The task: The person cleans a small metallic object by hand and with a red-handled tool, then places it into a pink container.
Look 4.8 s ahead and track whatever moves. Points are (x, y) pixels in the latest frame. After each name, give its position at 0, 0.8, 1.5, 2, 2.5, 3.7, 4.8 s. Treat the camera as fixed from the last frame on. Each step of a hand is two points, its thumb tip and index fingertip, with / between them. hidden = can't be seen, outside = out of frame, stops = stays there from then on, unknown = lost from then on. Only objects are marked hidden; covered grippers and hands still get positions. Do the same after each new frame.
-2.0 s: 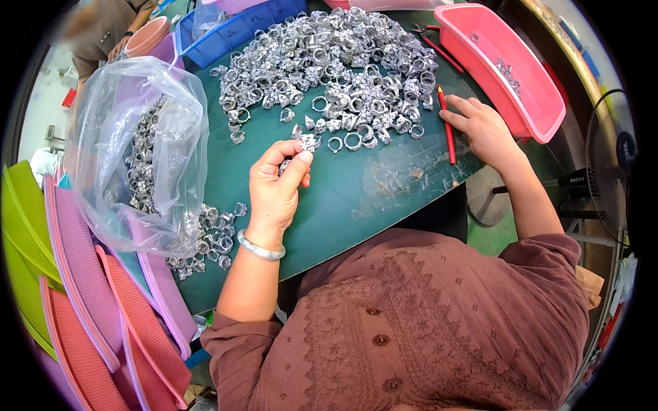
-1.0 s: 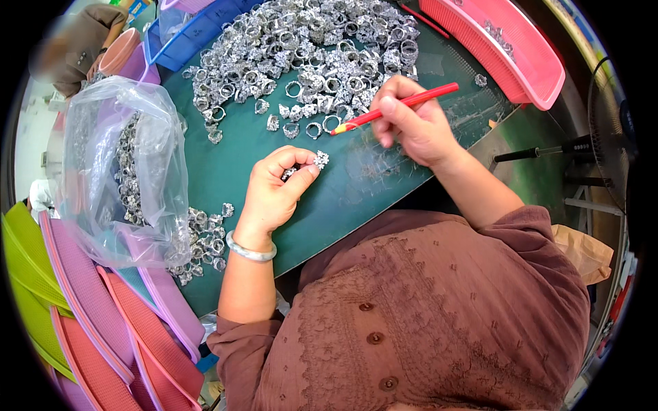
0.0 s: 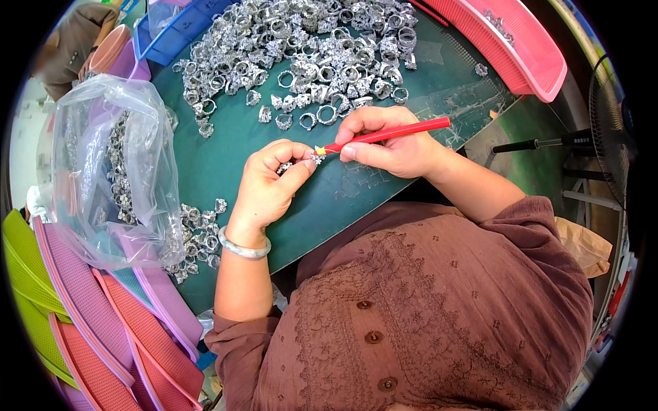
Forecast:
red pencil-like tool with yellow tip: (385, 135) (384, 133) (392, 117) (395, 115) (395, 117) (394, 119) (416, 79)
ornate silver ring: (318, 157) (317, 156) (314, 152) (309, 148) hidden (306, 146) (306, 143)
right hand: (348, 154)/(343, 145) (349, 152)/(343, 145) (360, 127)/(351, 121) (359, 119)/(350, 110) (358, 123)/(349, 112) (357, 125)/(348, 113) (443, 81)/(428, 62)

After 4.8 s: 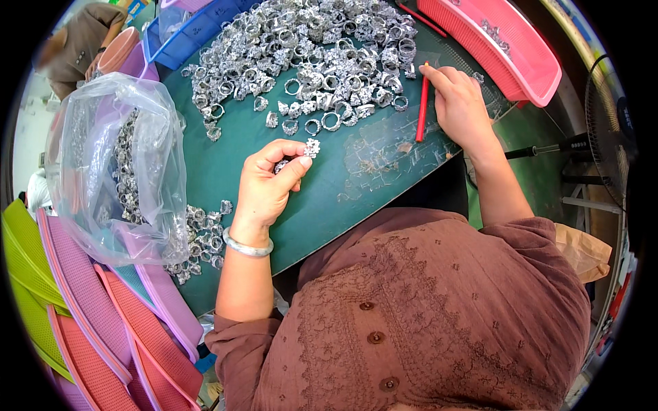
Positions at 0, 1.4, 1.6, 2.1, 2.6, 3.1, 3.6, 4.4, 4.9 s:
ornate silver ring: (311, 148) (126, 131) hidden hidden hidden hidden hidden hidden hidden
ornate silver ring: hidden hidden hidden (297, 98) (267, 117) (273, 121) (274, 120) (275, 120) (277, 127)
left hand: (308, 159)/(308, 156) (127, 150)/(124, 138) (121, 157)/(113, 148) (271, 125)/(273, 113) (264, 128)/(266, 121) (269, 131)/(272, 124) (270, 132)/(273, 123) (266, 129)/(268, 122) (266, 130)/(272, 118)
right hand: (442, 89)/(428, 71) (417, 52)/(410, 35) (363, 94)/(356, 74) (307, 103)/(289, 90) (275, 123)/(259, 110) (282, 129)/(267, 113) (285, 129)/(268, 115) (285, 128)/(267, 116) (288, 127)/(278, 119)

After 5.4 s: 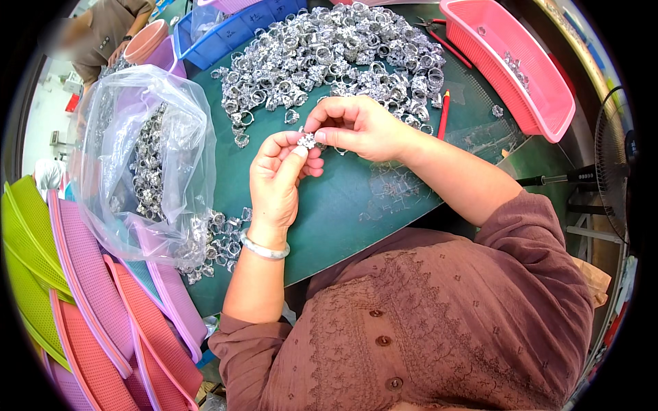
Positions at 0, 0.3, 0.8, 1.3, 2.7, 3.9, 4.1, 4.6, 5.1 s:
red pencil-like tool with yellow tip: (443, 121) (443, 121) (443, 121) (443, 121) (441, 127) (423, 159) (421, 162) (443, 157) (447, 130)
ornate silver ring: (306, 141) (307, 140) (307, 140) (316, 143) (347, 170) (350, 172) (350, 172) (344, 166) (342, 164)
left hand: (299, 147)/(302, 138) (300, 147)/(302, 138) (303, 147)/(303, 140) (309, 151)/(314, 144) (343, 174)/(348, 174) (346, 175)/(351, 175) (347, 176)/(351, 175) (339, 173)/(344, 169) (337, 171)/(342, 167)
right hand: (318, 138)/(309, 134) (319, 137)/(308, 134) (319, 135)/(308, 134) (360, 120)/(347, 115) (419, 140)/(412, 138) (387, 173)/(388, 165) (386, 176)/(386, 168) (411, 148)/(403, 137) (459, 116)/(453, 97)

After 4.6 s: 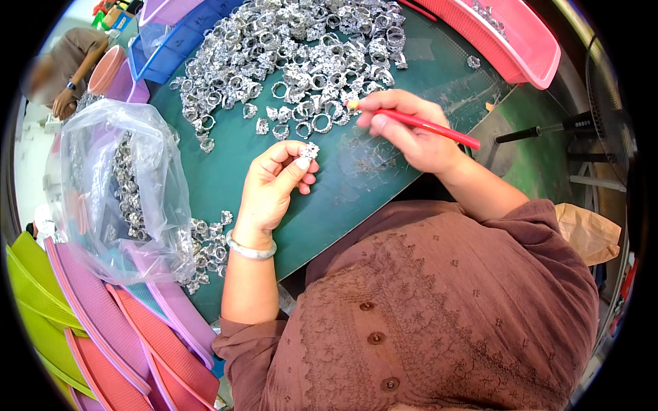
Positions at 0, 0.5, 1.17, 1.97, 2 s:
red pencil-like tool with yellow tip: (415, 121) (419, 90) (414, 92) stops
right hand: (376, 118)/(364, 107) (431, 73)/(419, 55) stops

